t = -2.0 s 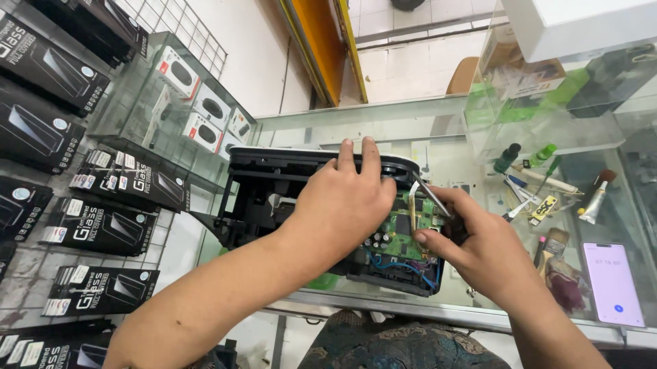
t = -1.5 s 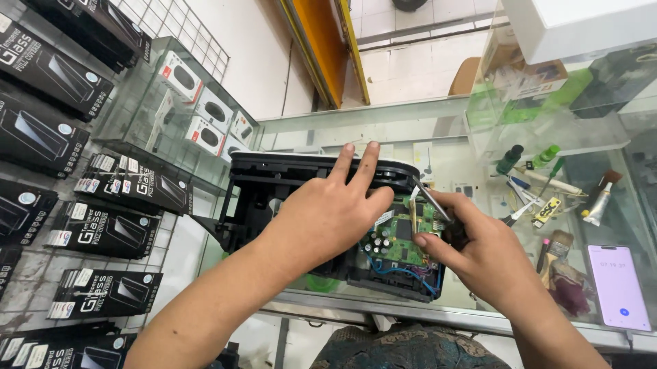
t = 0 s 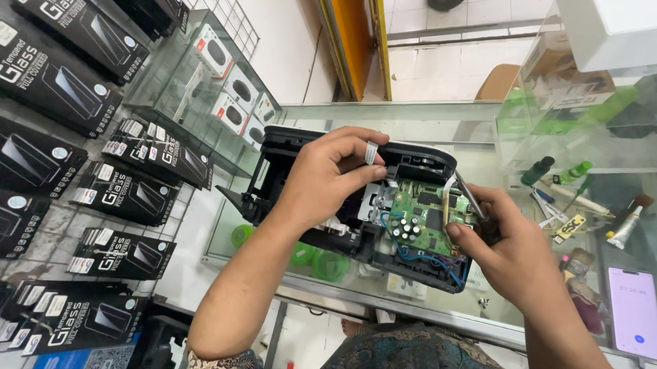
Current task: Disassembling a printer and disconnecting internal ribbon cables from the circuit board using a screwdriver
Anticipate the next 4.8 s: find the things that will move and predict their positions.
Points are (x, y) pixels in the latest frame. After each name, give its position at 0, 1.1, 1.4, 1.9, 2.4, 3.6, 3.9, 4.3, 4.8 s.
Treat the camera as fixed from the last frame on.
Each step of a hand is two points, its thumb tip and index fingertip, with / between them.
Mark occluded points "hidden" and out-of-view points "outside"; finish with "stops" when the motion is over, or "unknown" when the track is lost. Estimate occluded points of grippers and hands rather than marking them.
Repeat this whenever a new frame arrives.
black printer chassis: (354, 205) (359, 198) (367, 201) (367, 201) (367, 201) (338, 194) (339, 194) stops
screwdriver with translucent purple handle: (478, 213) (532, 256) (582, 224) (489, 200) (437, 199) (431, 171) stops
white ribbon cable with blue tip: (371, 154) (410, 189) (410, 189) hidden hidden hidden hidden hidden hidden
left hand: (382, 170)/(361, 175) (369, 222)/(367, 198) (391, 196)/(392, 172) (453, 237)/(479, 183) (440, 227)/(458, 197) (427, 202)/(451, 161) (429, 199)/(451, 162) (423, 199)/(450, 162) (431, 195)/(451, 162)
right hand: (454, 228)/(462, 194) (544, 257)/(517, 246) (635, 226)/(633, 208) (521, 204)/(527, 193) (479, 190)/(433, 170) (462, 249)/(452, 245) (463, 245)/(454, 243) (458, 245)/(451, 244) (467, 241)/(461, 244)

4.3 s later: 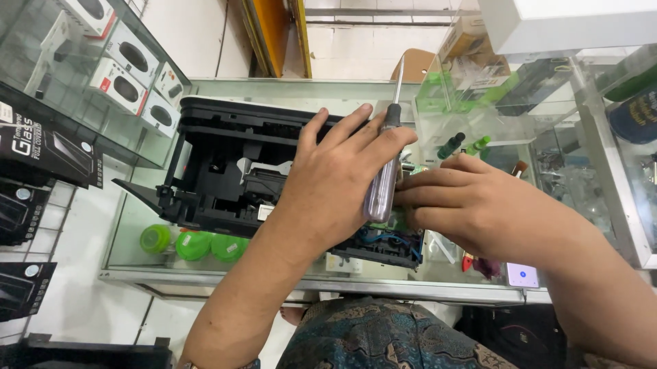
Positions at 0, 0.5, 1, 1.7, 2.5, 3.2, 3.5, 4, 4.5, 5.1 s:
black printer chassis: (294, 180) (299, 182) (303, 184) (305, 190) (299, 177) (300, 180) (303, 180) (309, 182) (313, 178) (307, 182)
narrow yellowish ribbon cable: hidden (400, 173) (401, 174) (412, 170) (404, 171) (404, 174) (403, 173) (406, 185) (406, 185) (405, 194)
left hand: (380, 180)/(409, 139) (388, 175)/(410, 139) (383, 176)/(411, 139) (380, 174)/(413, 145) (375, 172)/(409, 141) (383, 169)/(412, 137) (383, 168)/(411, 137) (383, 175)/(413, 142) (388, 180)/(414, 139) (390, 169)/(415, 139)
right hand: (420, 224)/(410, 224) (424, 219)/(418, 223) (427, 226)/(411, 223) (407, 219)/(417, 228) (417, 224)/(408, 216) (428, 224)/(412, 224) (417, 220)/(412, 217) (444, 234)/(448, 231) (424, 233)/(425, 223) (426, 222)/(424, 231)

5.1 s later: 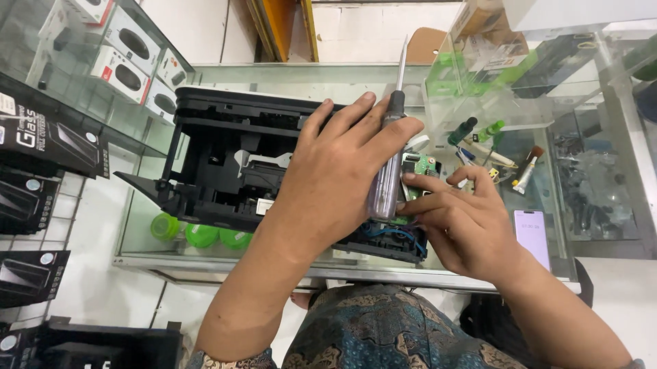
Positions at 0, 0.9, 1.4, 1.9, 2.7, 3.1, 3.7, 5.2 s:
black printer chassis: (298, 176) (295, 173) (301, 172) (295, 174) (297, 172) (305, 175) (310, 179) (311, 204)
screwdriver with translucent purple handle: (391, 137) (389, 142) (388, 145) (390, 137) (390, 131) (392, 137) (393, 141) (384, 178)
narrow yellowish ribbon cable: (404, 187) (409, 175) (407, 169) (406, 164) (405, 163) (413, 180) stops
left hand: (388, 160)/(414, 128) (378, 167)/(416, 132) (381, 173)/(415, 130) (386, 161)/(413, 125) (394, 175)/(413, 122) (382, 165)/(416, 130) (394, 176)/(420, 133) (380, 209)/(409, 171)
right hand: (426, 216)/(424, 225) (411, 223)/(424, 218) (411, 214)/(410, 188) (412, 215)/(401, 196) (404, 214)/(401, 193) (450, 213)/(447, 207) (430, 229)/(430, 223) (431, 250)/(435, 242)

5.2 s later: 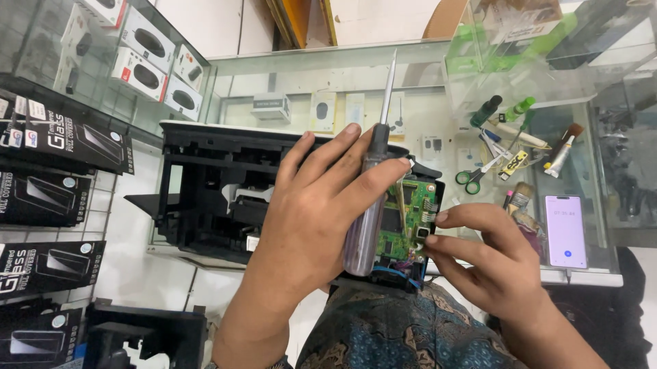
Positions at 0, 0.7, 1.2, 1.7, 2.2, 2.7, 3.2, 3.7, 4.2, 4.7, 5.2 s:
black printer chassis: (298, 203) (298, 179) (299, 170) (300, 172) (299, 172) (296, 173) (297, 172) (297, 178) (298, 179) (296, 183) (303, 172)
screwdriver with translucent purple handle: (374, 174) (381, 140) (383, 130) (384, 133) (385, 132) (385, 132) (379, 130) (377, 139) (382, 141) (383, 144) (374, 126)
narrow yellowish ribbon cable: (402, 210) (400, 184) (403, 176) (403, 180) (403, 180) (403, 184) (418, 140) (417, 133) stops
left hand: (372, 206)/(397, 167) (375, 164)/(405, 132) (377, 157)/(408, 123) (376, 158)/(409, 126) (376, 159)/(409, 123) (379, 157)/(410, 126) (387, 166)/(405, 119) (377, 179)/(407, 123) (380, 180)/(410, 126) (375, 166)/(409, 133) (389, 149)/(403, 96)
right hand: (431, 248)/(433, 240) (423, 220)/(418, 209) (429, 196)/(424, 195) (439, 200)/(428, 204) (432, 214)/(427, 204) (435, 207)/(429, 205) (433, 159)/(444, 156) (475, 157)/(476, 137) (439, 175)/(444, 178) (438, 176)/(446, 190) (452, 210)/(438, 139)

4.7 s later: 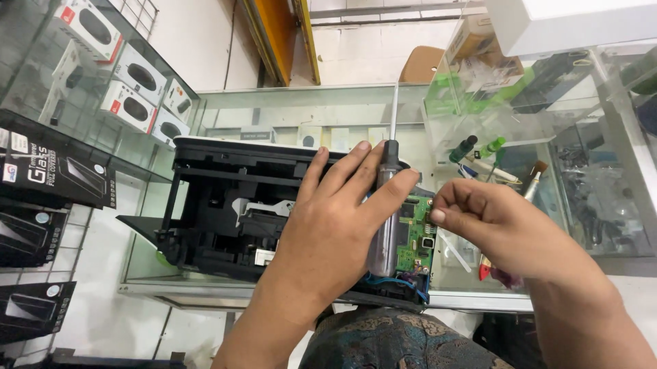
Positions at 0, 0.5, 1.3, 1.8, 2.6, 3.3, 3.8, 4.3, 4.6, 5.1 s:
black printer chassis: (298, 220) (301, 209) stops
screwdriver with translucent purple handle: (388, 187) (381, 170) (341, 166) (291, 204) (404, 195) (439, 194) (528, 196) (443, 205) (383, 198) (309, 207)
left hand: (380, 206)/(412, 177) (393, 191)/(408, 145) (354, 168)/(378, 162) (295, 225)/(355, 169) (382, 238)/(393, 191) (374, 216)/(355, 132) (361, 176)/(348, 109) (333, 159)/(330, 116) (345, 238)/(357, 140) (331, 235)/(363, 195)
right hand: (433, 213)/(441, 227) (454, 248)/(433, 180) (405, 217)/(385, 180) (472, 165)/(474, 160) (486, 143)/(443, 70) (531, 186)/(464, 113) (520, 285)/(527, 195) (412, 223)/(543, 184) (367, 234)/(373, 180) (353, 248)/(375, 227)

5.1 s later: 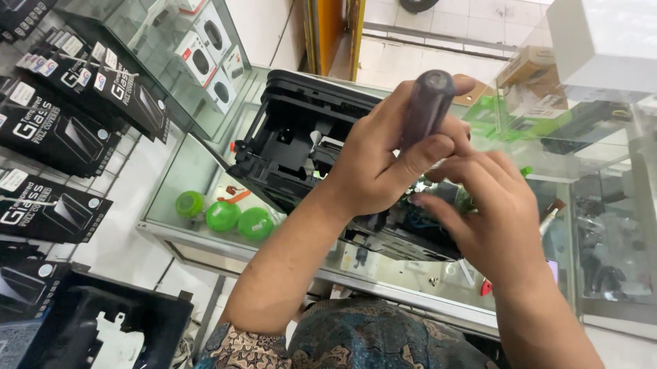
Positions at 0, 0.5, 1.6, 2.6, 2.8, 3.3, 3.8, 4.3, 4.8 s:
screwdriver with translucent purple handle: (422, 125) (425, 112) (425, 124) (416, 123) (426, 132) (456, 159) (469, 163) (467, 155) (493, 169)
left hand: (446, 142)/(466, 127) (449, 133)/(455, 93) (448, 146)/(443, 110) (441, 148)/(428, 129) (450, 161)/(435, 129) (456, 178)/(481, 144) (498, 169)/(465, 131) (476, 191)/(475, 132) (505, 206)/(519, 157)
right hand: (414, 196)/(439, 182) (425, 221)/(430, 223) (440, 221)/(406, 211) (439, 218)/(408, 209) (442, 219)/(409, 210) (451, 203)/(463, 200) (439, 206)/(448, 214) (412, 193)/(411, 155) (417, 205)/(414, 201)

